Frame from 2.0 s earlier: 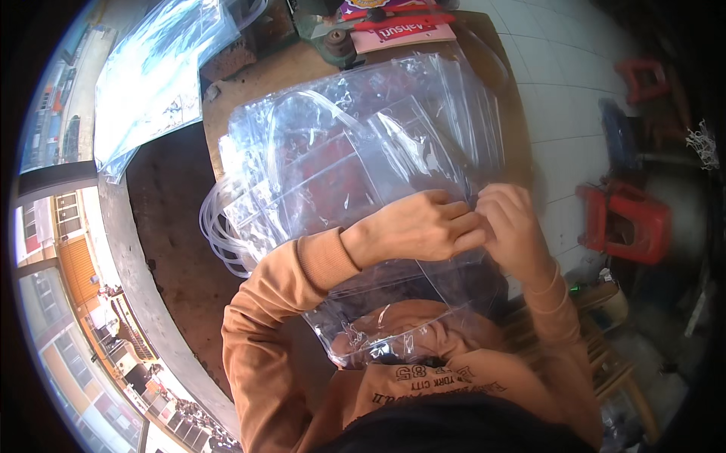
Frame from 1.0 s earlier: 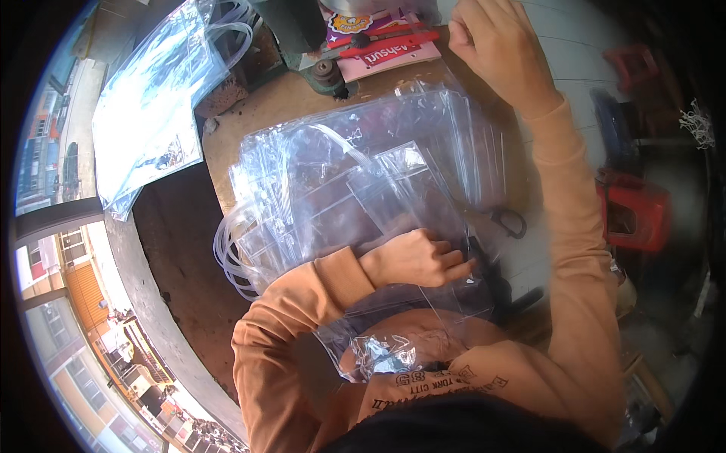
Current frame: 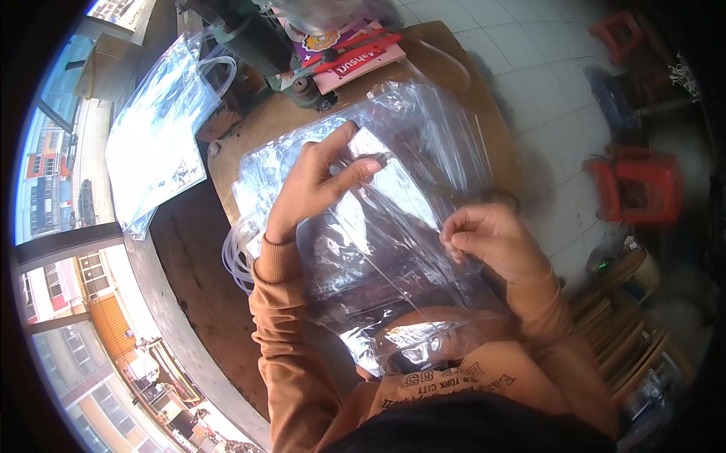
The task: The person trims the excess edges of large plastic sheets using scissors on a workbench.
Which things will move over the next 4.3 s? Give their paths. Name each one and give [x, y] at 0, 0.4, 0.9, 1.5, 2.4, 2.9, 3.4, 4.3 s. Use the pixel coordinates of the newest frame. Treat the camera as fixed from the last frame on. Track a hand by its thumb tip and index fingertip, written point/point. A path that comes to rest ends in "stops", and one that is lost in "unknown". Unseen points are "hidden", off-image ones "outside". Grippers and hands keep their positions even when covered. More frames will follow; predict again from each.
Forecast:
large black-handled scissors: [463, 193] [459, 199] [490, 231] [471, 241] [465, 232] [461, 227] stops
left hand: [376, 168]/[358, 146] [342, 151]/[326, 152] [337, 148]/[328, 143] [338, 125]/[327, 129] [327, 124]/[320, 127] [323, 120]/[316, 123] [334, 123]/[323, 125] [331, 126]/[322, 126]
right hand: [454, 239]/[444, 238] [479, 235]/[483, 194] [501, 311]/[484, 242] [492, 331]/[476, 255] [510, 321]/[473, 258] [487, 318]/[473, 254] [507, 322]/[467, 255] [497, 318]/[467, 247]

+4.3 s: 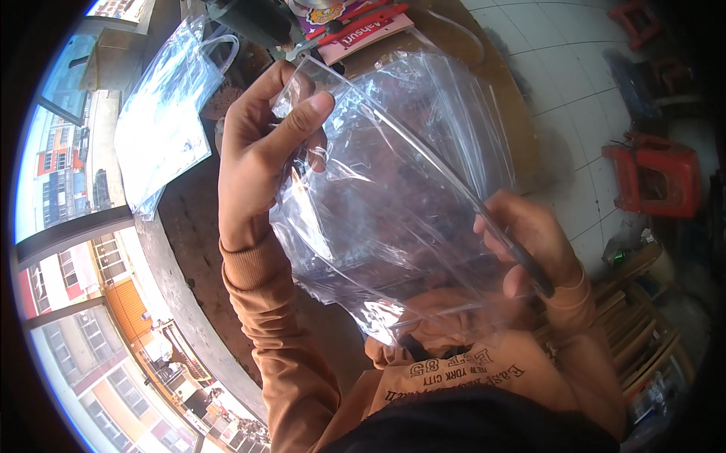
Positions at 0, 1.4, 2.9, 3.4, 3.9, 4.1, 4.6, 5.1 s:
clear plastic bag with handles: [381, 219] [381, 223] [384, 231] [392, 234] [393, 236] [393, 235] [388, 237] [390, 239]
large black-handled scissors: [470, 197] [465, 190] [460, 184] [476, 164] [466, 190] stops
left hand: [326, 93]/[318, 94] [334, 103]/[323, 106] [353, 132]/[327, 137] [371, 145]/[341, 145] [377, 142]/[342, 145] [378, 141]/[343, 144] [368, 140]/[334, 144] [376, 154]/[341, 157]
right hand: [507, 304]/[479, 225] [492, 300]/[473, 215] [478, 292]/[468, 211] [490, 265]/[474, 191] [478, 300]/[479, 217] [478, 299]/[475, 220] [485, 304]/[470, 221] [487, 308]/[465, 222]

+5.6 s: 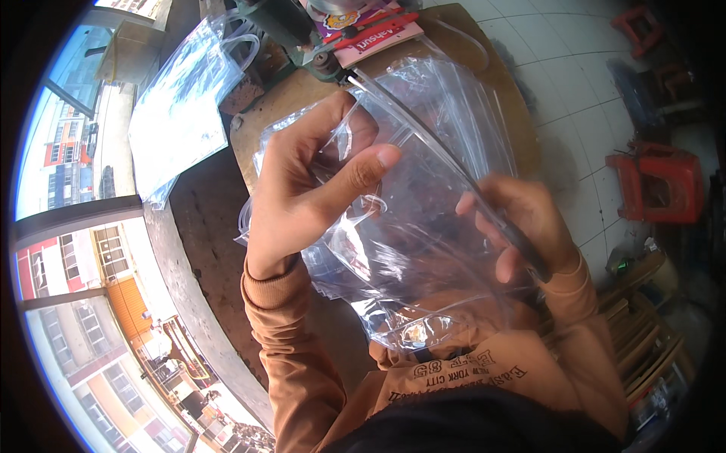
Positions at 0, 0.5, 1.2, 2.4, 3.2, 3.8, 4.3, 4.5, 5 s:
clear plastic bag with handles: [399, 229] [398, 230] [401, 235] [410, 235] [384, 216] [360, 211] [365, 219] [361, 212] [365, 190]
large black-handled scissors: [463, 174] [462, 175] [479, 129] hidden [459, 122] stops
left hand: [396, 152]/[378, 140] [396, 150]/[368, 146] [402, 159]/[403, 135] [369, 147]/[360, 148] [264, 193]/[254, 176] [385, 322]/[383, 317] [414, 311]/[404, 303] [421, 300]/[412, 289] [429, 269]/[419, 251]
right hand: [483, 291]/[465, 209] [475, 284]/[465, 202] [463, 169]/[474, 130] [390, 159]/[413, 146] [496, 250]/[517, 184] [392, 345]/[401, 306] [434, 342]/[442, 303] [444, 327]/[443, 299] [474, 232]/[468, 252]

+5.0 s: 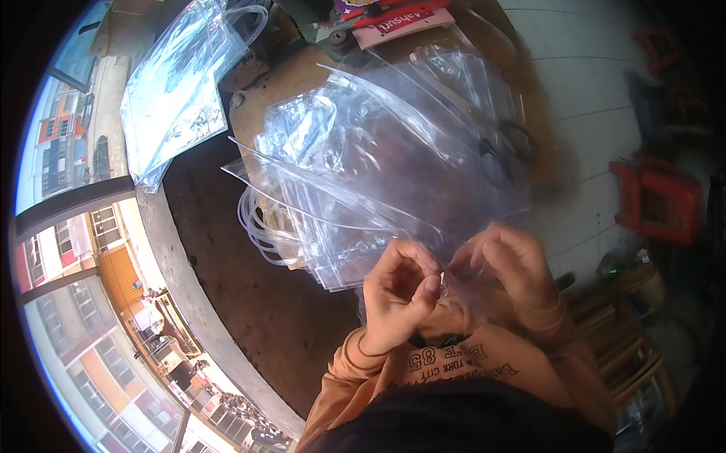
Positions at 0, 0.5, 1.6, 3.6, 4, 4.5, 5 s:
clear plastic bag with handles: [374, 187] [365, 188] [209, 224] [323, 193] stops
large black-handled scissors: [483, 122] [483, 122] [483, 122] [469, 230] [476, 231] [468, 236] [467, 237]
left hand: [437, 277]/[429, 259] [445, 264]/[438, 246] [323, 367]/[332, 344] [431, 269]/[443, 230] [427, 276]/[443, 233] [430, 272]/[443, 229] [442, 277]/[443, 231]
right hand: [486, 244]/[475, 261] [470, 249]/[482, 229] [397, 288]/[389, 299] [476, 283]/[495, 245] [471, 303]/[485, 254] [465, 293]/[484, 253] [461, 310]/[475, 257]

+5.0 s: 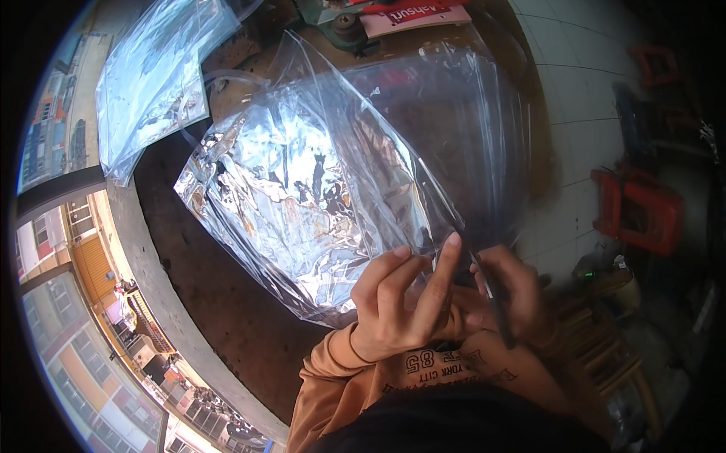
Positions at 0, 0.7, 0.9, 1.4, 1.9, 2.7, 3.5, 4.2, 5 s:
clear plastic bag with handles: [315, 190] [316, 190] [316, 191] [317, 191] [318, 192] [318, 195] [321, 195] [325, 198] [324, 204]
large black-handled scissors: [471, 249] [476, 244] [475, 243] [471, 242] [468, 240] [467, 242] [468, 242] [468, 241] [480, 189]
left hand: [444, 290]/[450, 244] [436, 290]/[458, 246] [431, 291]/[458, 246] [429, 289]/[458, 248] [427, 281]/[462, 253] [444, 282]/[453, 258] [436, 292]/[466, 263] [441, 291]/[468, 271] [425, 309]/[433, 283]
right hand: [460, 323]/[473, 267] [477, 327]/[469, 275] [482, 327]/[469, 274] [475, 329]/[468, 271] [477, 329]/[471, 269] [477, 327]/[472, 272] [475, 329]/[468, 269] [482, 330]/[467, 264] [484, 241]/[503, 205]

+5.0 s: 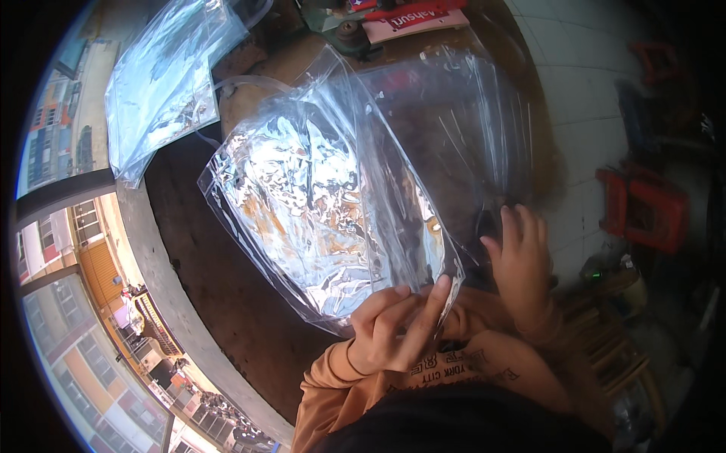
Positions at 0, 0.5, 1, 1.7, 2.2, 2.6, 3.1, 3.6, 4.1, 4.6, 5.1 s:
clear plastic bag with handles: [329, 204] [339, 227] [346, 255] [365, 220] [371, 198] [366, 201] [359, 205] [370, 197] [368, 198] [366, 210] [372, 215]
left hand: [429, 305]/[436, 279] [425, 330]/[453, 321] [429, 348]/[452, 336] [465, 324]/[485, 310] [483, 308]/[496, 309] [483, 308]/[504, 307] [455, 255]/[468, 228] [404, 195]/[418, 193] [415, 195]/[420, 191] [435, 191]/[420, 177] [438, 232]/[434, 221]
right hand: [488, 239]/[505, 202] [468, 294]/[465, 282] [482, 297]/[479, 286] [513, 219]/[528, 177] [469, 200]/[476, 191] [476, 187]/[474, 191] [482, 209]/[477, 214] [503, 205]/[492, 218] [498, 202]/[492, 209] [472, 235]/[483, 212] [471, 195]/[482, 178]

